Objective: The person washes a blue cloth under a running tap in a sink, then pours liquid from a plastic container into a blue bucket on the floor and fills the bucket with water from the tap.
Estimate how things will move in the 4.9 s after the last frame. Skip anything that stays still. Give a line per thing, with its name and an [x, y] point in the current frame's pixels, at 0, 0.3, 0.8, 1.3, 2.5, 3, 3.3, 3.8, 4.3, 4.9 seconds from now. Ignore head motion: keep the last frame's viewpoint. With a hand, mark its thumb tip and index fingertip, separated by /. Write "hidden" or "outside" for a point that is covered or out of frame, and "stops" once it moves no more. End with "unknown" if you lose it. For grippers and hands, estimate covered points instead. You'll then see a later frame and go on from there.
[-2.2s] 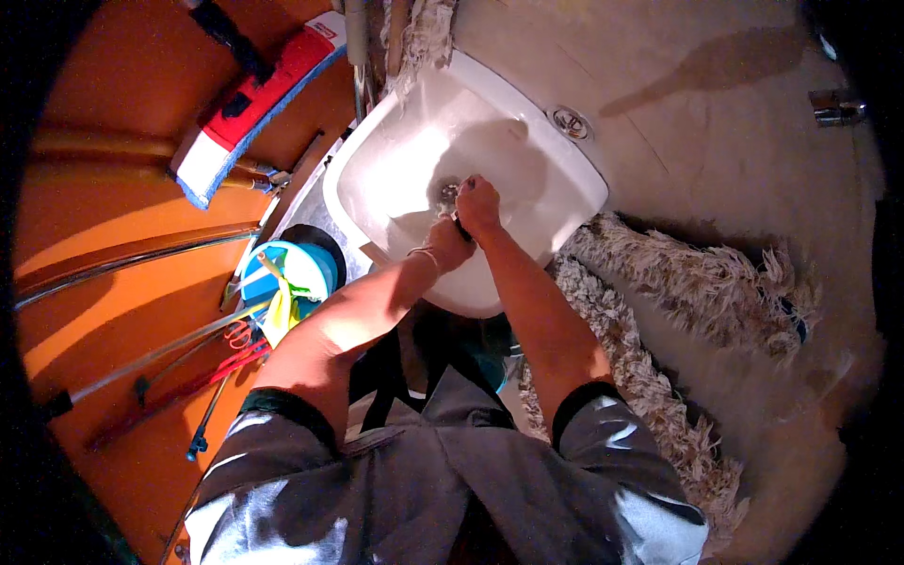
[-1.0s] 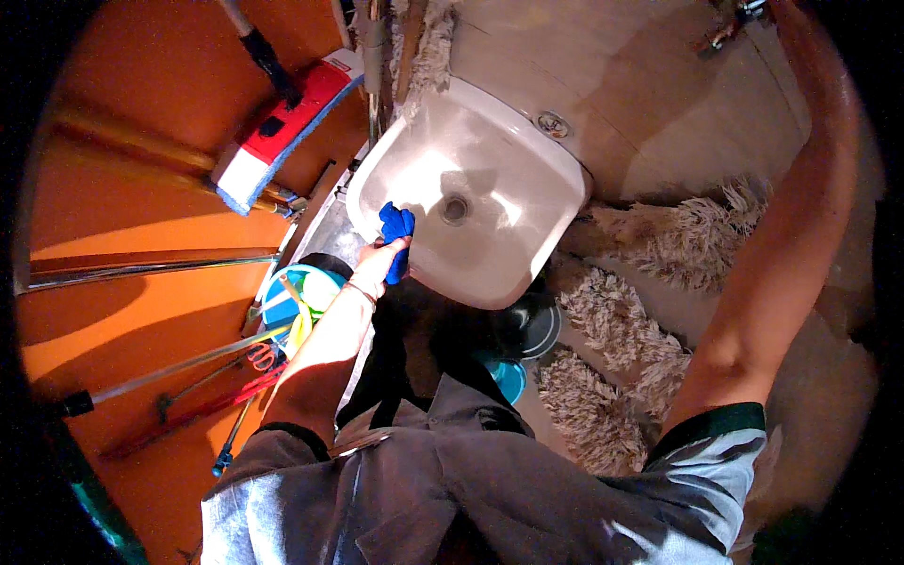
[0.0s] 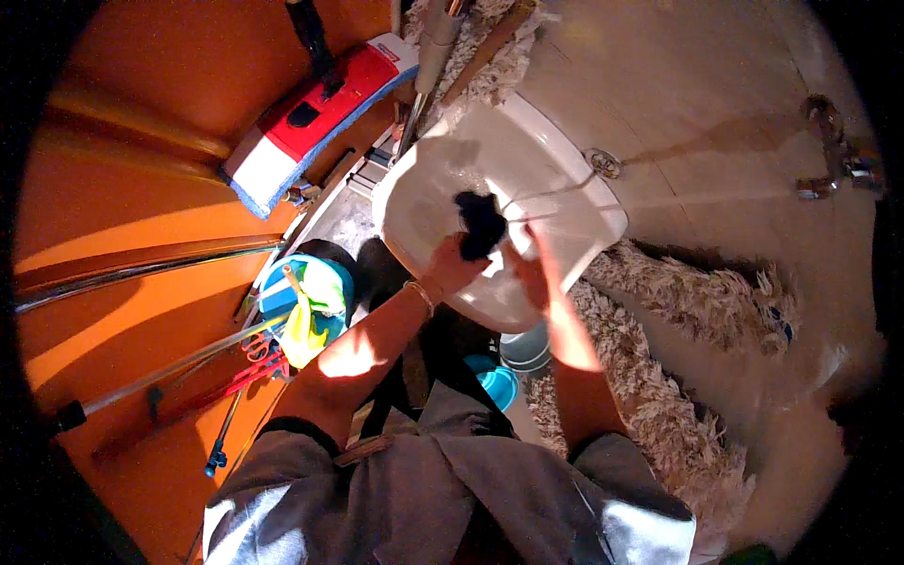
blue cloth: [480, 223] [472, 210] [424, 203] [505, 212] [460, 251] [426, 207] [501, 252] [426, 231] stops
round metal drain stopper: [603, 162] [603, 162] [603, 162] [603, 162] [603, 162] [603, 162] [603, 162] [603, 162] [603, 162] [562, 253]
left hand: [489, 262]/[476, 245] [403, 199]/[382, 177] [400, 198]/[384, 189] stops
right hand: [512, 249]/[521, 224] [477, 204]/[473, 197] [429, 230]/[425, 207] [516, 246]/[516, 228] [480, 258]/[474, 252] [444, 234]/[435, 227] [515, 256]/[518, 253] [467, 245]/[468, 237] [584, 225]/[590, 216] [561, 254]/[561, 262]

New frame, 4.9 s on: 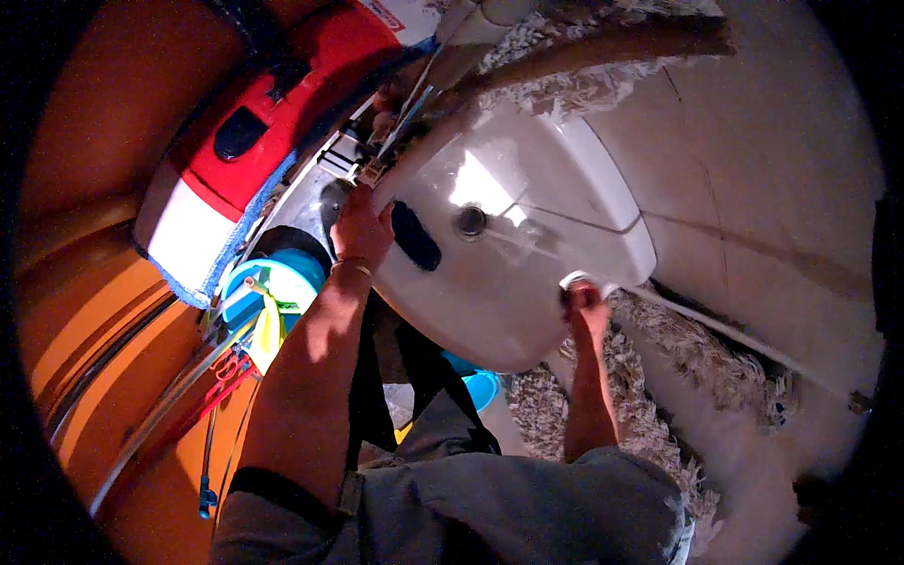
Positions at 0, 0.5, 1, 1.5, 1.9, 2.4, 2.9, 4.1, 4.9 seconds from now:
round metal drain stopper: [576, 287] [470, 222] stops
left hand: [388, 204]/[369, 188] [390, 208]/[370, 196] [388, 209]/[367, 198] [384, 227]/[354, 194] [291, 393]/[275, 375] [298, 433]/[291, 425] [299, 422]/[289, 413] [293, 401]/[286, 394] [293, 396]/[290, 388]
right hand: [572, 283]/[569, 288] [464, 219]/[474, 216] [461, 223]/[469, 218] [546, 264]/[546, 260] unknown

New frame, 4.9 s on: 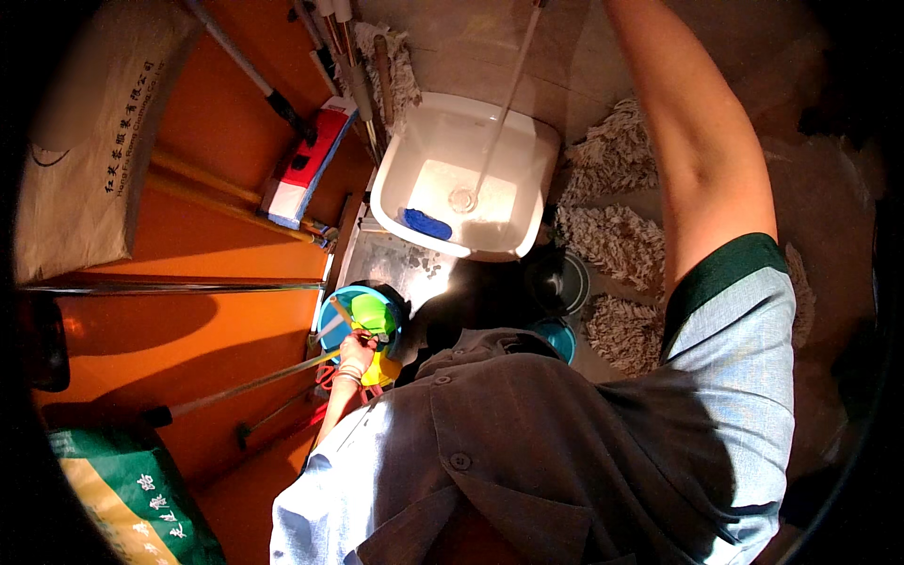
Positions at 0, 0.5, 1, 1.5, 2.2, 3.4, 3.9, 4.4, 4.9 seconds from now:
left hand: [370, 341]/[367, 338] [379, 337]/[377, 333] [379, 336]/[377, 332] [383, 338]/[382, 338] stops

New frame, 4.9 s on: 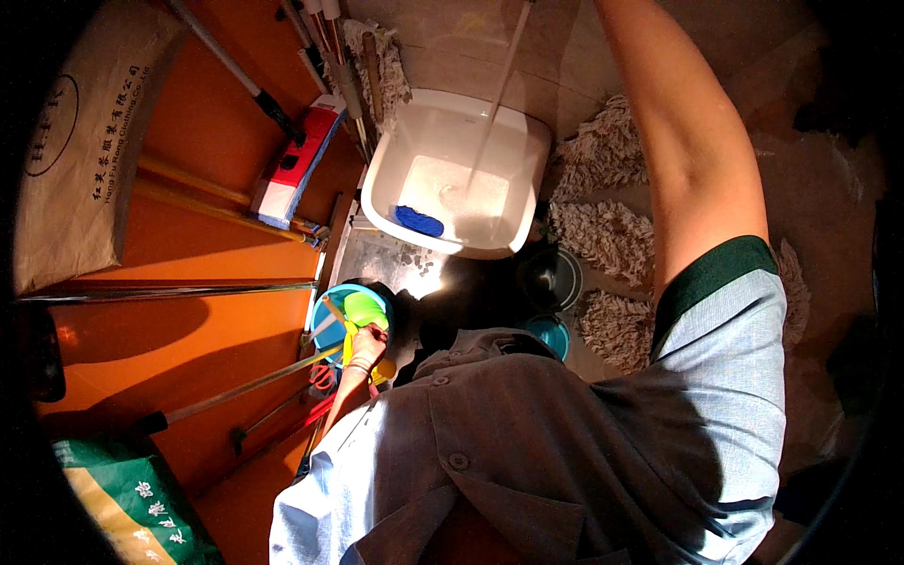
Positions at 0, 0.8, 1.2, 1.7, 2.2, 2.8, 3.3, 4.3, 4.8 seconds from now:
left hand: [381, 335]/[381, 335] [373, 166]/[399, 149] [400, 214]/[412, 218] [374, 323]/[377, 323] [390, 306]/[392, 307] [392, 309]/[393, 309] stops

